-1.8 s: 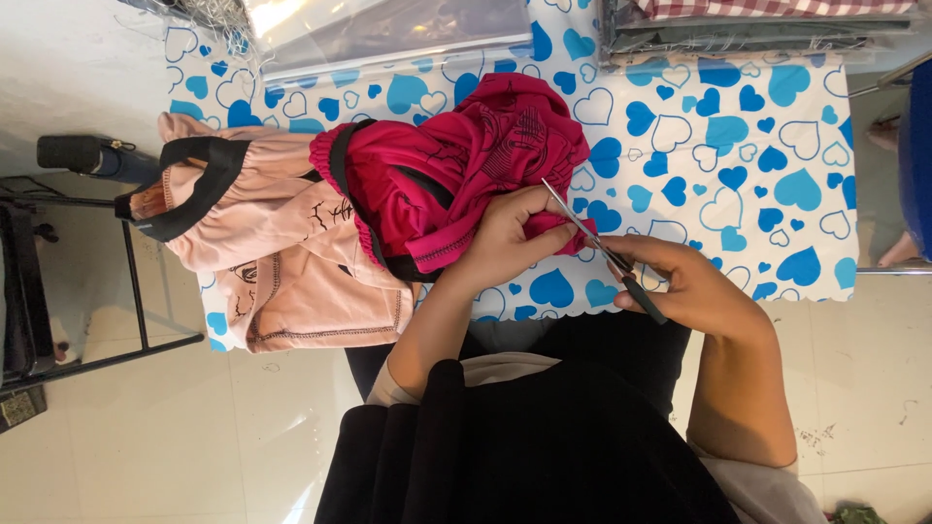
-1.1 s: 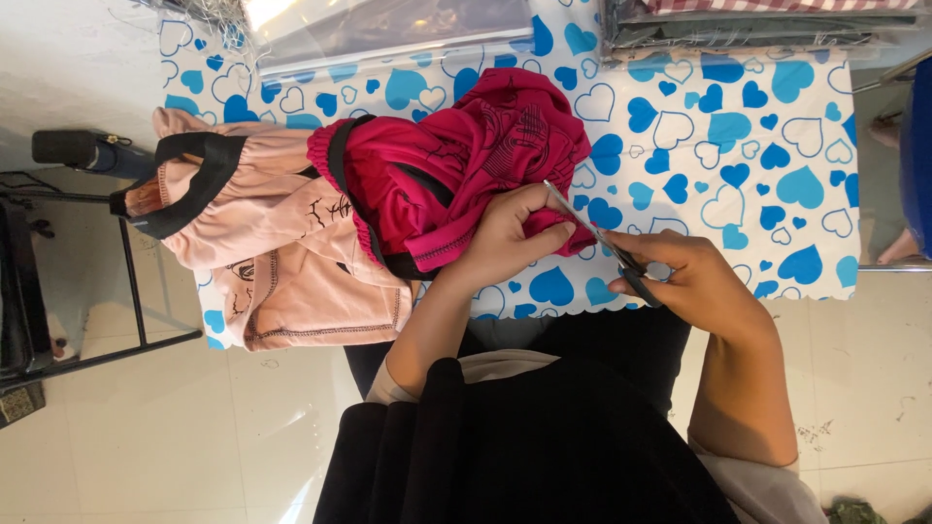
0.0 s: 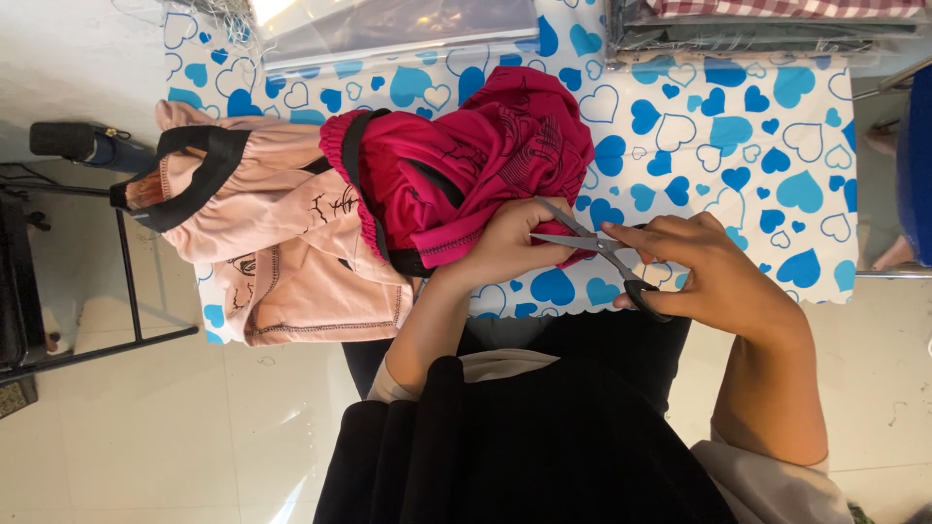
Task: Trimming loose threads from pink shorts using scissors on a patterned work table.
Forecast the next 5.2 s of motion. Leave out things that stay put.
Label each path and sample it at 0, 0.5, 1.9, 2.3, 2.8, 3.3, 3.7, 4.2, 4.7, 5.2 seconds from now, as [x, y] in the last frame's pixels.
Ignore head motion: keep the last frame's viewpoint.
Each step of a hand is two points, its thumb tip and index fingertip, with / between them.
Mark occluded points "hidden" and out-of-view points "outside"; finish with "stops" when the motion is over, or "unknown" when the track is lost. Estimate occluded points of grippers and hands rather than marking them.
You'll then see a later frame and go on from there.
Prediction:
black-handled scissors: [607, 249] [610, 246] [606, 249] [663, 228] [657, 242] [589, 248] [588, 243] [584, 245] [586, 248] [596, 244]
left hand: [576, 251]/[587, 235] [574, 248]/[584, 240] [574, 253]/[584, 239] [571, 246]/[571, 243] [562, 225]/[565, 222] stops
right hand: [639, 291]/[605, 232] [634, 290]/[606, 234] [637, 291]/[608, 236] [653, 262]/[661, 212] [647, 287]/[657, 217] [604, 311]/[600, 241] [596, 290]/[596, 237] [581, 286]/[587, 235] [571, 296]/[584, 249] [584, 264]/[602, 241]

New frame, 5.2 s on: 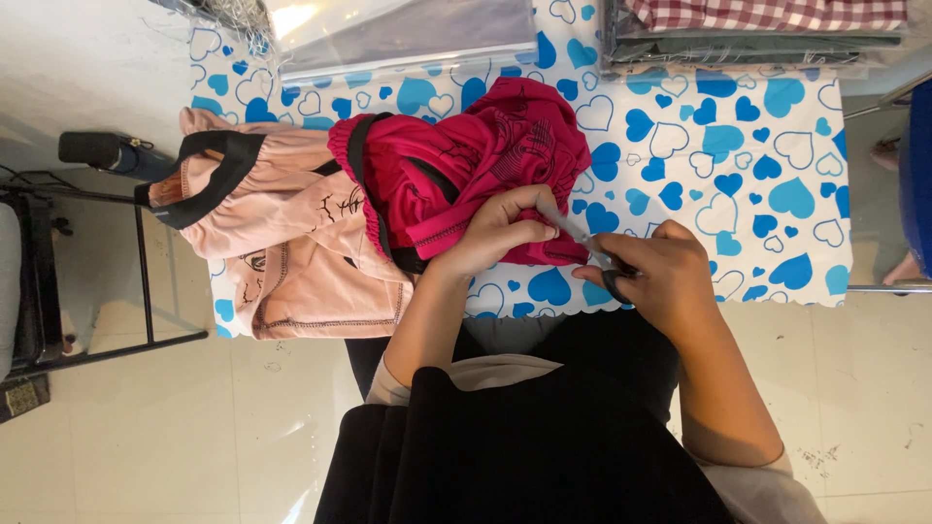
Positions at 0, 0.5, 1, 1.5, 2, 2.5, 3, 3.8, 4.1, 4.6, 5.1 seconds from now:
black-handled scissors: [591, 246] [775, 213] [657, 221] [636, 239] [657, 232] [742, 204] [787, 200] [822, 215] [823, 173] [710, 197] [616, 252]
magenta shorts with black trim: [466, 170] [469, 172] [468, 170] [463, 170] [465, 171] [482, 175] [510, 185] [510, 187] [511, 185] [498, 187] [492, 193]
left hand: [556, 229]/[558, 225] [559, 220]/[561, 202] [564, 224]/[561, 202] [564, 219]/[557, 215] [564, 221]/[581, 215] [522, 231]/[533, 203] [464, 268]/[433, 273] [502, 295]/[484, 241] [576, 277]/[576, 235] [576, 258]/[594, 220] [574, 264]/[587, 235]
right hand: [580, 265]/[597, 243] [699, 225]/[737, 202] [584, 228]/[623, 218] [588, 224]/[616, 225] [588, 226]/[627, 219] [646, 208]/[694, 197] [683, 207]/[737, 194] [705, 213]/[762, 198] [693, 186]/[751, 158] [677, 241]/[714, 168] [614, 307]/[647, 222]

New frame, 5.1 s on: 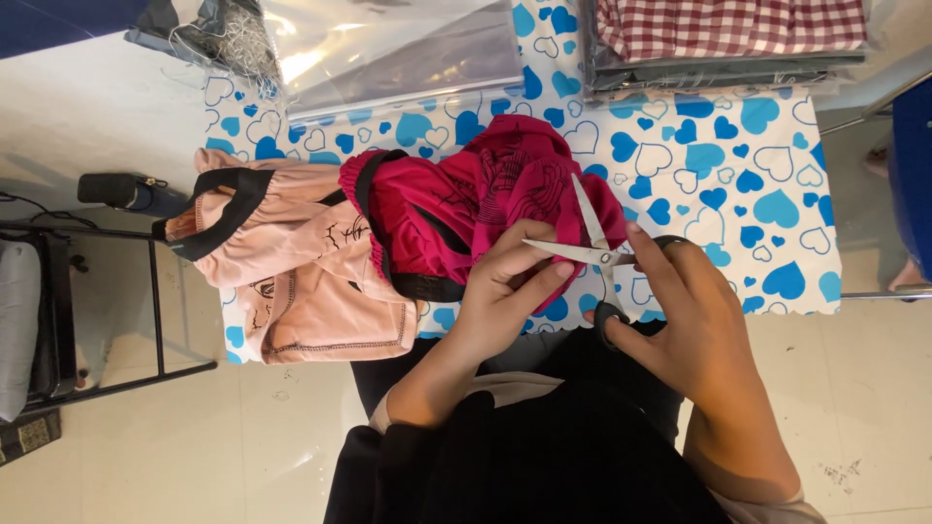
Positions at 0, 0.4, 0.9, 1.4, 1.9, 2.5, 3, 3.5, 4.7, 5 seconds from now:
black-handled scissors: [606, 259] [603, 253] [601, 259] [587, 251] [584, 255] [581, 250] [584, 250] [581, 246] [601, 246] [895, 285]
left hand: [565, 271]/[576, 243] [566, 271]/[570, 242] [563, 265]/[571, 242] [561, 263]/[572, 242] [562, 260]/[569, 245] [558, 265]/[566, 245] [564, 263]/[572, 243] [573, 271]/[579, 247] [559, 269]/[568, 241] [542, 266]/[548, 233]
right hand: [608, 313]/[633, 228] [601, 307]/[627, 230] [614, 310]/[621, 234] [588, 296]/[605, 235] [573, 305]/[596, 231] [582, 291]/[597, 232] [574, 296]/[597, 234] [580, 288]/[595, 225] [595, 285]/[612, 230] [864, 290]/[887, 245]

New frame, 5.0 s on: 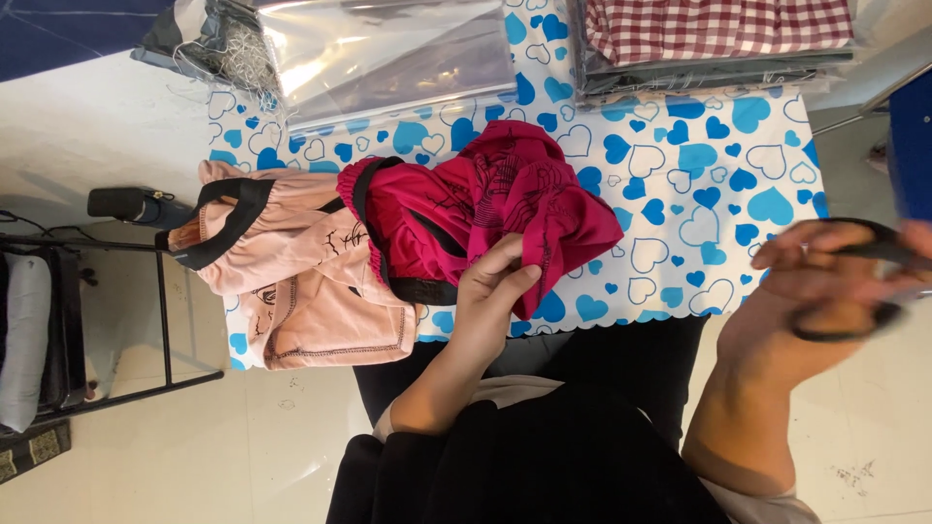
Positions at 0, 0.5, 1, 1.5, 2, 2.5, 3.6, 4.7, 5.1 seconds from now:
black-handled scissors: [881, 277] [641, 256] [706, 228] [637, 279] [646, 288] [661, 261] [617, 262] [604, 286] [604, 291]
left hand: [535, 267]/[540, 234] [563, 276]/[568, 241] [553, 276]/[557, 241] [543, 281]/[556, 247] [567, 283]/[578, 247] [566, 285]/[575, 251] [549, 275]/[551, 239] [544, 266]/[543, 228] [537, 263]/[537, 224]
right hand: [851, 282]/[873, 238] [572, 242]/[612, 238] [603, 227]/[644, 224] [566, 250]/[608, 252] [569, 275]/[614, 263] [578, 267]/[613, 247] [594, 278]/[619, 238] [585, 297]/[598, 264] [582, 300]/[594, 267]

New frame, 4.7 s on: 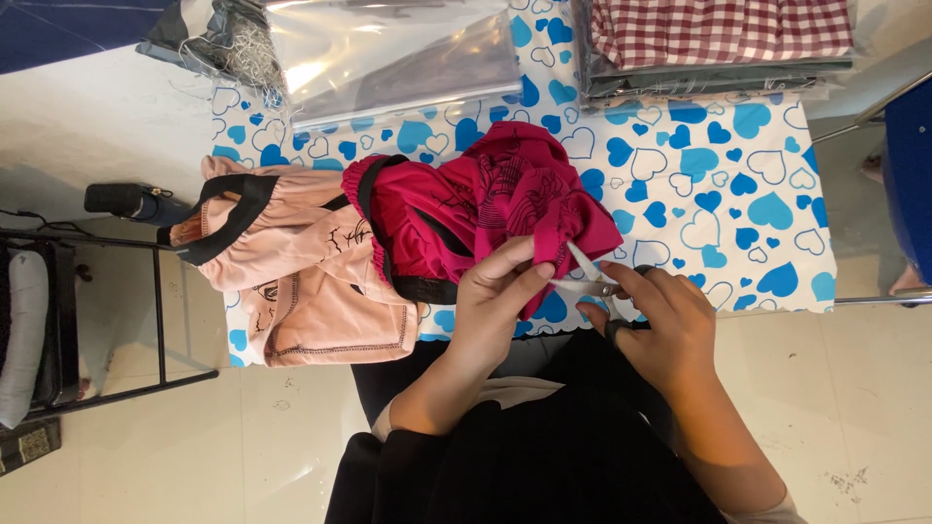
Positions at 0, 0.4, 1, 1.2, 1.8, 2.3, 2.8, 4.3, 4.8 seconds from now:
black-handled scissors: [607, 288] [608, 293] [598, 293] [602, 290] [609, 275] [608, 273] [605, 275] [599, 270] [590, 257]
left hand: [550, 267]/[550, 229] [543, 264]/[544, 225] [545, 266]/[544, 229] [550, 269]/[549, 235] [558, 277]/[557, 247] [558, 276]/[562, 248] [559, 284]/[559, 260] [562, 281]/[561, 265] [549, 266]/[545, 248]
right hand: [588, 299]/[603, 266] [586, 302]/[599, 269] [574, 303]/[590, 271] [577, 302]/[595, 270] [600, 290]/[616, 255] [595, 286]/[614, 252] [591, 287]/[607, 255] [599, 284]/[615, 247] [614, 270]/[605, 246]

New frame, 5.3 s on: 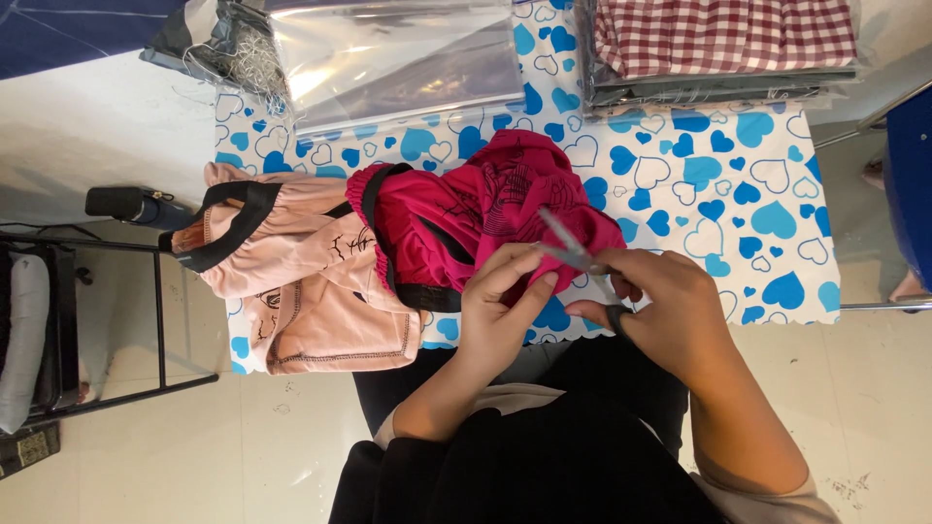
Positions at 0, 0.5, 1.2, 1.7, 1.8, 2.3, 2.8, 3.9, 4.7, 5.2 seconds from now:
black-handled scissors: [594, 268] [765, 251] [643, 260] [707, 254] [656, 250] [720, 239] [719, 233] [635, 336] [683, 266] [650, 255]
magenta shorts with black trim: [485, 217] [488, 217] [482, 217] [484, 216] [484, 216] [489, 228] [509, 259] stops
left hand: [552, 277]/[550, 251] [534, 270]/[544, 242] [517, 293]/[500, 242] [492, 274]/[476, 228] [494, 274]/[478, 226] [557, 357]/[545, 274] [525, 289]/[514, 281] [550, 313]/[547, 290] [520, 283]/[525, 281] [503, 280]/[511, 285]
right hand: [579, 301]/[598, 267] [721, 283]/[699, 249] [579, 270]/[603, 260] [638, 258]/[693, 233] [587, 263]/[642, 246] [620, 277]/[663, 264] [614, 230]/[669, 232] [537, 305]/[585, 307] [601, 283]/[643, 275] [569, 294]/[601, 272]

